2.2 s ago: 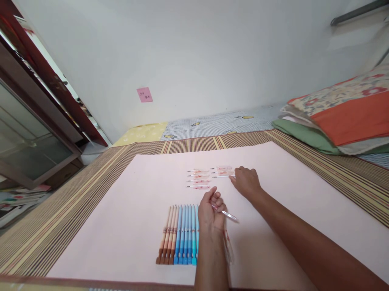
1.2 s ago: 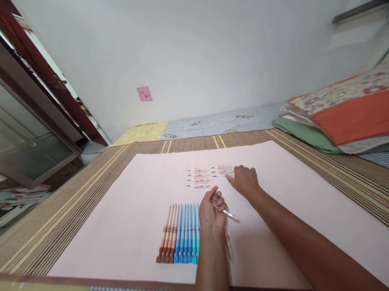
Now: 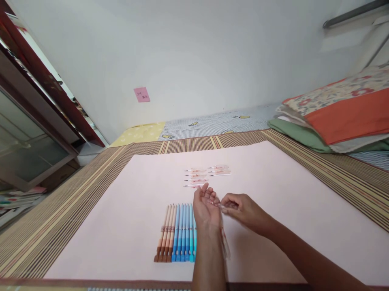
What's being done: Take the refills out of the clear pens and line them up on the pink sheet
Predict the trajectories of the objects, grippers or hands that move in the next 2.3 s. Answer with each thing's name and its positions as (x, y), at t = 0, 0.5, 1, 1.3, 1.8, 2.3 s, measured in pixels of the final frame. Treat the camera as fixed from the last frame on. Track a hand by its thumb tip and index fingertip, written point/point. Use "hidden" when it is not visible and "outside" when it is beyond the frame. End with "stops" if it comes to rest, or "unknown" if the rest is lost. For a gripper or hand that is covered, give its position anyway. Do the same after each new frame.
clear pen barrel with pink print: (224, 207) (232, 184) (223, 177) stops
right hand: (223, 210)/(223, 211) (234, 183)/(236, 187) (230, 176)/(229, 178) (228, 175)/(228, 176) (228, 174)/(227, 176) (232, 174)/(229, 174)

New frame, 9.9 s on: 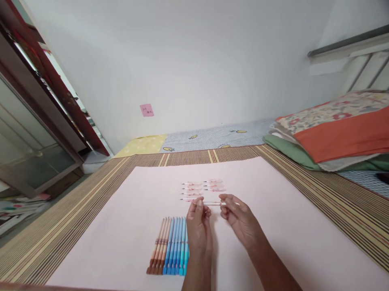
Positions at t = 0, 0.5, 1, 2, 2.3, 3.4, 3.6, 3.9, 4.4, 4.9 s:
clear pen barrel with orange print: (222, 204) (232, 201) (232, 205) (231, 204) (231, 204) (229, 206) (229, 206) (229, 205) (237, 202) (208, 225)
thin white pen refill: hidden hidden hidden hidden hidden hidden hidden hidden (212, 205) (200, 201)
clear pen grip section: (206, 203) (209, 207) (210, 209) (208, 208) (208, 209) (207, 209) (205, 209) (203, 209) (199, 209) (192, 207)
left hand: (202, 200)/(201, 197) (212, 205)/(212, 204) (210, 204)/(211, 214) (207, 205)/(212, 212) (211, 206)/(211, 208) (209, 207)/(209, 210) (202, 204)/(208, 211) (206, 207)/(207, 208) (203, 207)/(202, 207) (194, 205)/(194, 205)
right hand: (226, 197)/(221, 197) (221, 199)/(219, 205) (217, 204)/(217, 211) (218, 203)/(221, 213) (218, 203)/(222, 214) (217, 204)/(218, 211) (217, 204)/(216, 210) (221, 201)/(217, 206) (232, 197)/(232, 202) (200, 227)/(205, 228)

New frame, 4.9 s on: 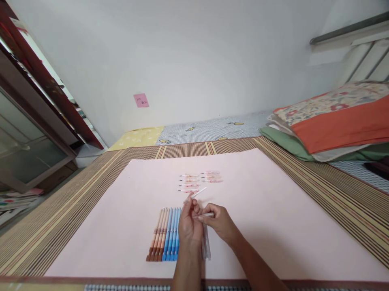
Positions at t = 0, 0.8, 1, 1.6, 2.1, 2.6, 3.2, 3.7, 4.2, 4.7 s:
clear pen barrel with orange print: (205, 215) (210, 226) (210, 226) (216, 231) stops
thin white pen refill: (198, 192) (212, 198) (229, 190) (214, 201) (223, 181) (222, 181) (221, 181) (221, 178) (215, 187) (217, 186)
clear pen grip section: (190, 198) (197, 201) (198, 201) (208, 204) (217, 185) (216, 184) stops
left hand: (192, 196)/(191, 196) (200, 197)/(200, 202) (201, 198)/(200, 201) (210, 201)/(208, 205) (203, 199)/(204, 200) (203, 199)/(204, 202) stops
right hand: (198, 217)/(203, 217) (224, 197)/(219, 199) (234, 194)/(230, 194) (218, 202)/(215, 203) (223, 185)/(221, 186) (224, 184)/(221, 185) (221, 182)/(219, 183) (222, 182)/(220, 181) (219, 186)/(217, 188) (227, 185)/(226, 188)

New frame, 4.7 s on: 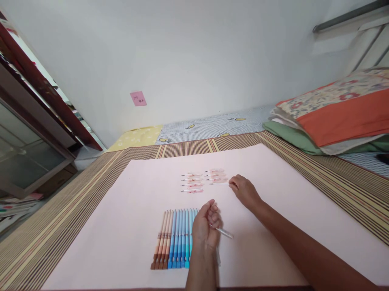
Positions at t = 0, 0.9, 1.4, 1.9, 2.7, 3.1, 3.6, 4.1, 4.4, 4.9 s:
clear pen barrel with orange print: (224, 232) (224, 232) (224, 232) (218, 227) (224, 194) (222, 187) stops
left hand: (211, 202)/(213, 202) (211, 203)/(213, 201) (211, 202)/(213, 202) (206, 201)/(205, 204) (195, 199)/(197, 197) (200, 201)/(202, 199) (203, 201)/(204, 200) stops
right hand: (232, 183)/(231, 186) (227, 182)/(228, 184) (227, 183)/(229, 184) (221, 205)/(222, 206) (229, 192)/(229, 195) (228, 185)/(226, 188) stops

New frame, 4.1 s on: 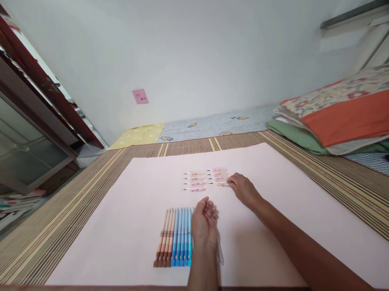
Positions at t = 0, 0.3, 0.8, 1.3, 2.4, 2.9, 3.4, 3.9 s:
left hand: (205, 201)/(207, 199) (206, 201)/(208, 199) (207, 200)/(208, 199) (208, 200)/(210, 199) (231, 203)/(237, 211) (231, 203)/(238, 210) (234, 204)/(241, 212) (259, 226)/(266, 237)
right hand: (231, 183)/(229, 186) (231, 184)/(229, 188) (229, 182)/(229, 187) (226, 183)/(227, 188) (201, 189)/(201, 191) (201, 188)/(201, 191) (200, 188)/(201, 190) (208, 178)/(207, 181)

